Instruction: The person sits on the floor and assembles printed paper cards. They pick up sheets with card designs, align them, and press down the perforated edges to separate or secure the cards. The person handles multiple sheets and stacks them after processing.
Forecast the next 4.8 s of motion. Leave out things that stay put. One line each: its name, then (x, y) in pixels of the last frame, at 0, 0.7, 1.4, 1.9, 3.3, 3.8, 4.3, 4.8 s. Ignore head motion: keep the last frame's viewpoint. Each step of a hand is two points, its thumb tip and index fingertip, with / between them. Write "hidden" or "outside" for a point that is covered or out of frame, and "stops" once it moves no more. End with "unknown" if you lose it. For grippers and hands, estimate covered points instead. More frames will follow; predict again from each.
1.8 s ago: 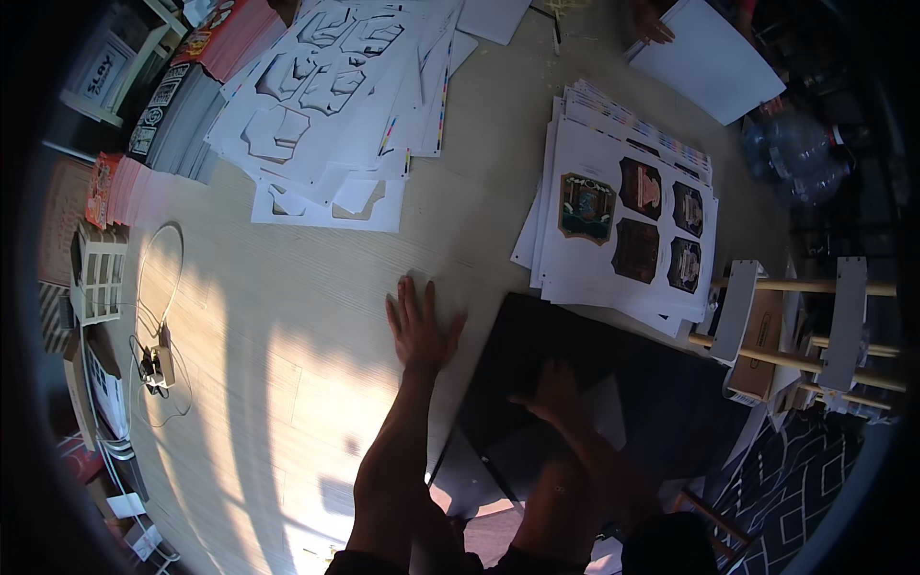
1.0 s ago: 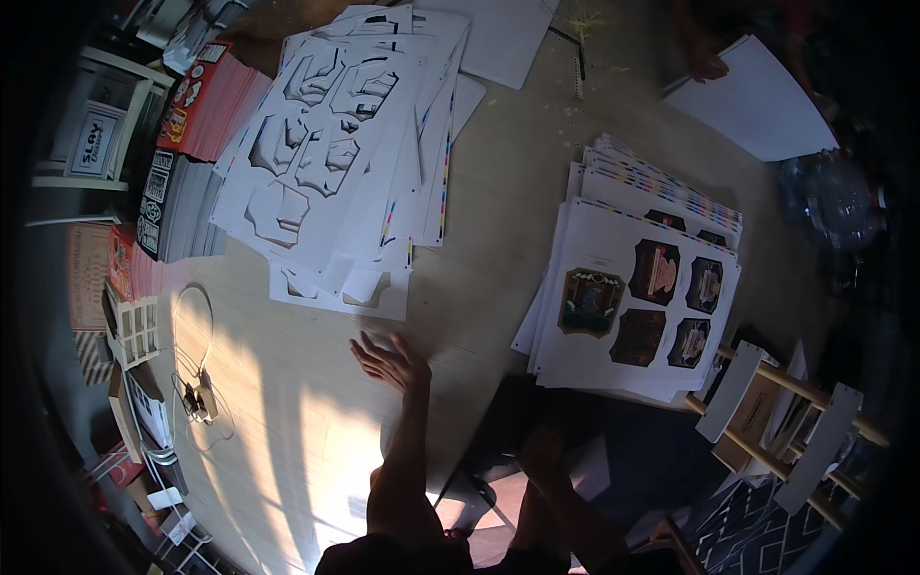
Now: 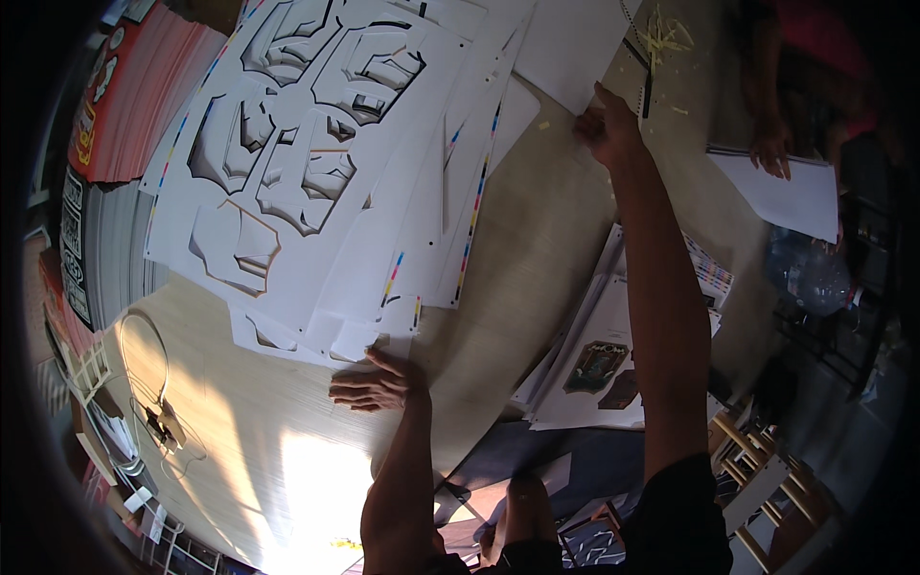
stack of printed card sheets: (572, 47) (572, 50) (579, 37) (671, 57) outside outside (521, 574) (464, 573)
right hand: (593, 80)/(584, 102) (596, 76)/(589, 100) (594, 58)/(586, 58) (743, 105)/(743, 84) outside outside (576, 540)/(586, 529) outside

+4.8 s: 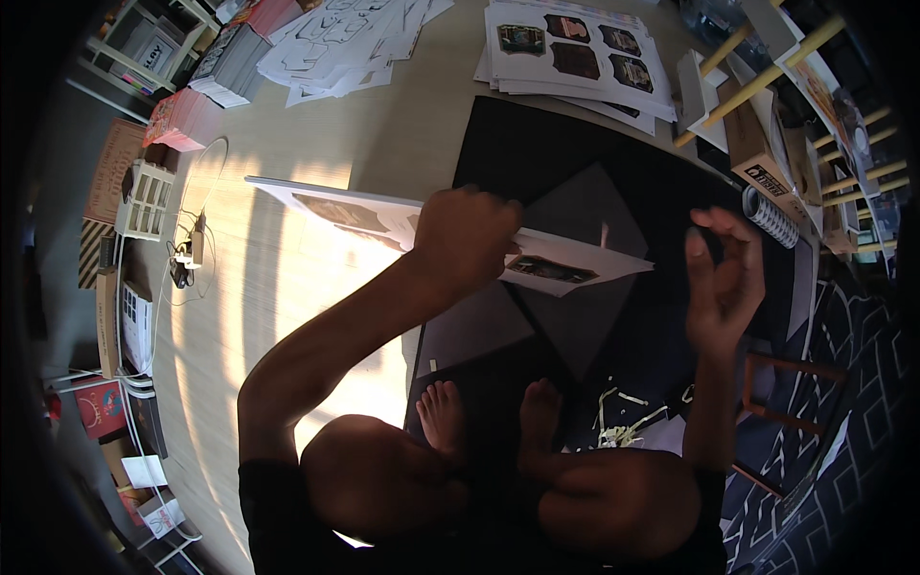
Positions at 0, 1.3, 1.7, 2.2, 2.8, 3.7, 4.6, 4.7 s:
stack of printed card sheets: (438, 234) (388, 303) (333, 318) (339, 313) (337, 314) (288, 268) (299, 266) (303, 252)
left hand: (506, 250)/(493, 225) (300, 327)/(295, 313) (277, 350)/(277, 347) (278, 340)/(279, 336) (279, 338)/(277, 328) (263, 346)/(250, 333) (281, 349)/(287, 356) (288, 347)/(298, 363)
right hand: (683, 241)/(706, 208) (452, 313)/(457, 312) (480, 258)/(487, 243) (492, 318)/(485, 305) (600, 420)/(602, 412) (363, 224)/(363, 211) (388, 228)/(390, 220) (386, 221)/(388, 213)

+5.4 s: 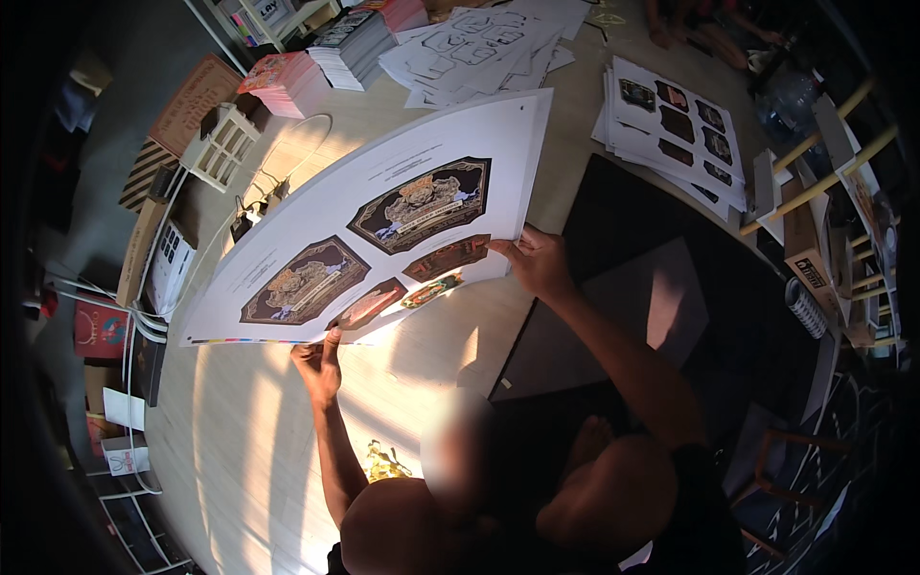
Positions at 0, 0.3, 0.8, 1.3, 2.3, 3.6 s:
stack of printed card sheets: (395, 252) (391, 256) (377, 264) (404, 273) (406, 278) (393, 295)
left hand: (336, 330)/(334, 321) (338, 333)/(336, 327) (223, 314)/(167, 266) (253, 289)/(241, 251) (250, 295)/(237, 272) (248, 284)/(235, 257)
right hand: (491, 241)/(495, 234) (514, 214)/(527, 144) (514, 134)/(505, 113) (491, 141)/(492, 112) (468, 143)/(493, 128) (461, 150)/(464, 148)

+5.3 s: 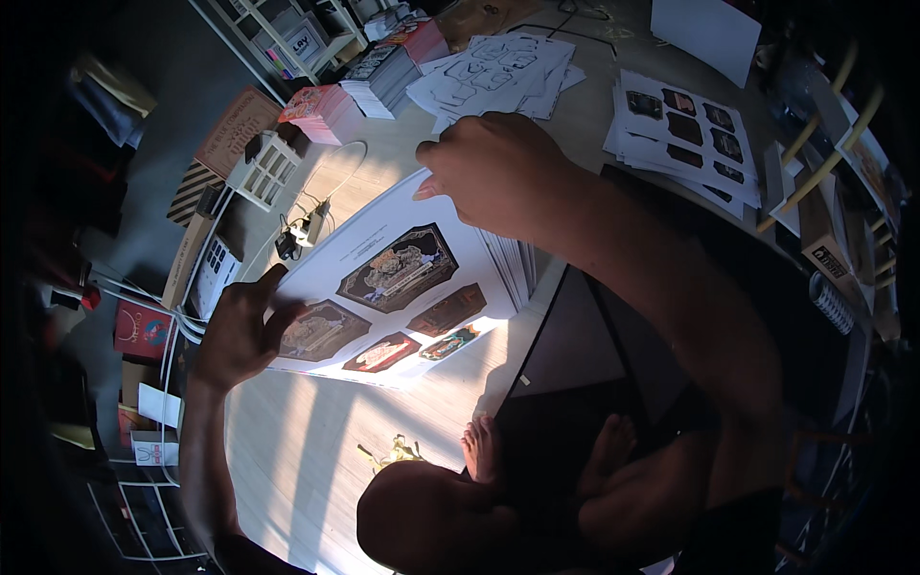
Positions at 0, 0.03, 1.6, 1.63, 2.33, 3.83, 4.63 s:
stack of printed card sheets: (395, 302) (397, 302) (354, 267) (356, 267) (345, 273) (349, 269) (326, 294)
left hand: (299, 307)/(289, 280) (302, 305)/(292, 278) (292, 264)/(285, 241) (284, 267)/(281, 246) (270, 265)/(270, 241) (289, 234)/(281, 214) (278, 237)/(263, 212)
right hand: (441, 191)/(447, 172) (445, 191)/(448, 174) (412, 161)/(409, 153) (414, 163)/(406, 153) (374, 172)/(383, 170) (356, 157)/(359, 147) (357, 163)/(357, 152)

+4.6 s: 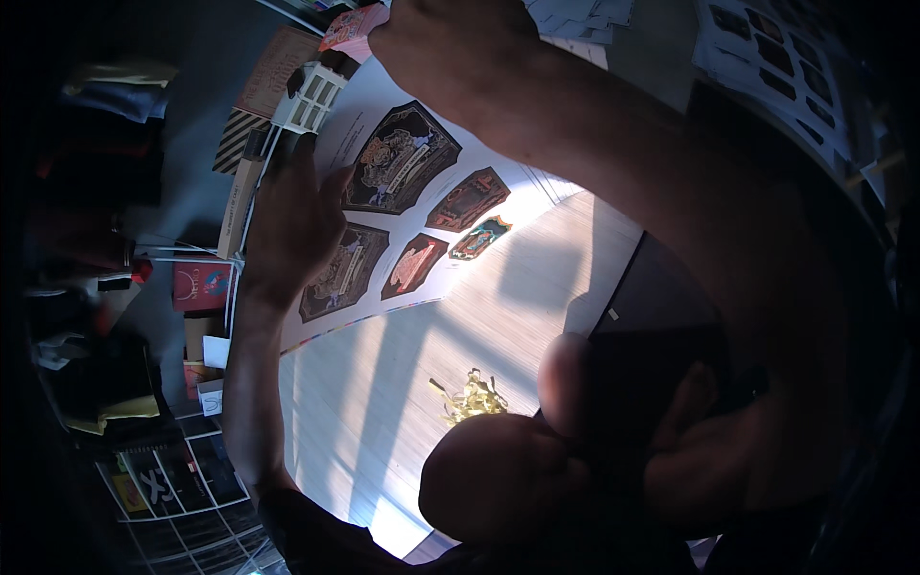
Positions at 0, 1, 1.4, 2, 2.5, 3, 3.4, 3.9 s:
stack of printed card sheets: (402, 223) (412, 227) (439, 222) (450, 223) (466, 243) (464, 239) (482, 229) (452, 215)
left hand: (337, 162)/(314, 136) (340, 179)/(316, 150) (360, 187)/(350, 155) (374, 177)/(365, 154) (392, 191)/(371, 175) (368, 214)/(353, 195) (372, 215)/(370, 170) (362, 197)/(343, 170)
right hand: (430, 63)/(427, 51) (435, 47)/(443, 26) (444, 95)/(443, 73) (420, 78)/(423, 61) (441, 156)/(443, 149) (418, 140)/(425, 120) (435, 128)/(459, 106) (445, 30)/outside

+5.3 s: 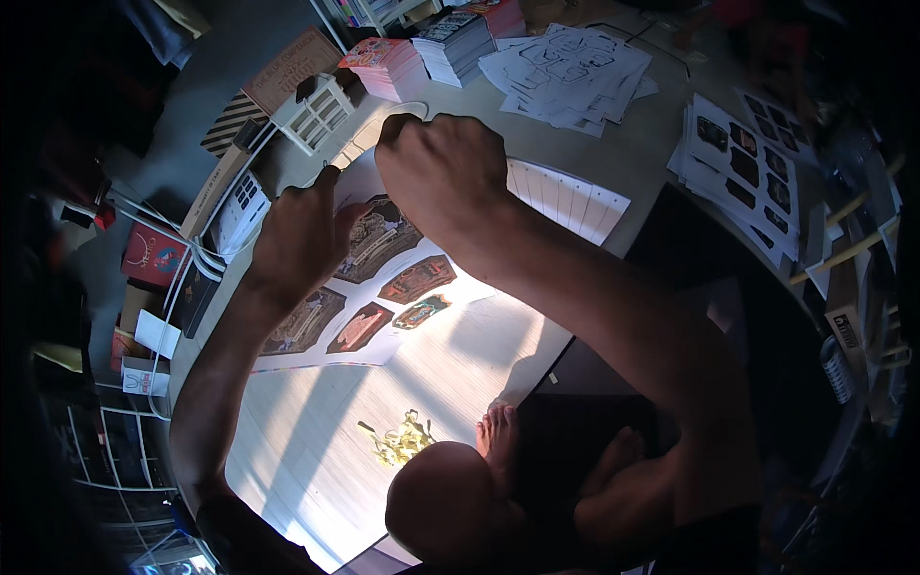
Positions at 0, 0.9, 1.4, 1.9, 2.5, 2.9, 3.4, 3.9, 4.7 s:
stack of printed card sheets: (400, 273) (424, 282) (444, 275) (445, 285) (429, 298) (426, 310) (431, 307) (421, 321) (410, 309)
left hand: (357, 211)/(338, 181) (387, 236)/(379, 199) (406, 207)/(389, 171) (395, 219)/(386, 182) (395, 226)/(394, 175) (415, 231)/(408, 197) (426, 230)/(404, 192) (401, 243)/(387, 199) (371, 253)/(353, 221)
right hand: (408, 165)/(415, 162) (450, 180)/(467, 174) (474, 152)/(508, 138) (524, 158)/(524, 152) (438, 190)/(460, 157) (439, 198)/(469, 186) (460, 180)/(482, 168) (475, 194)/(481, 166) (410, 232)/(420, 191)

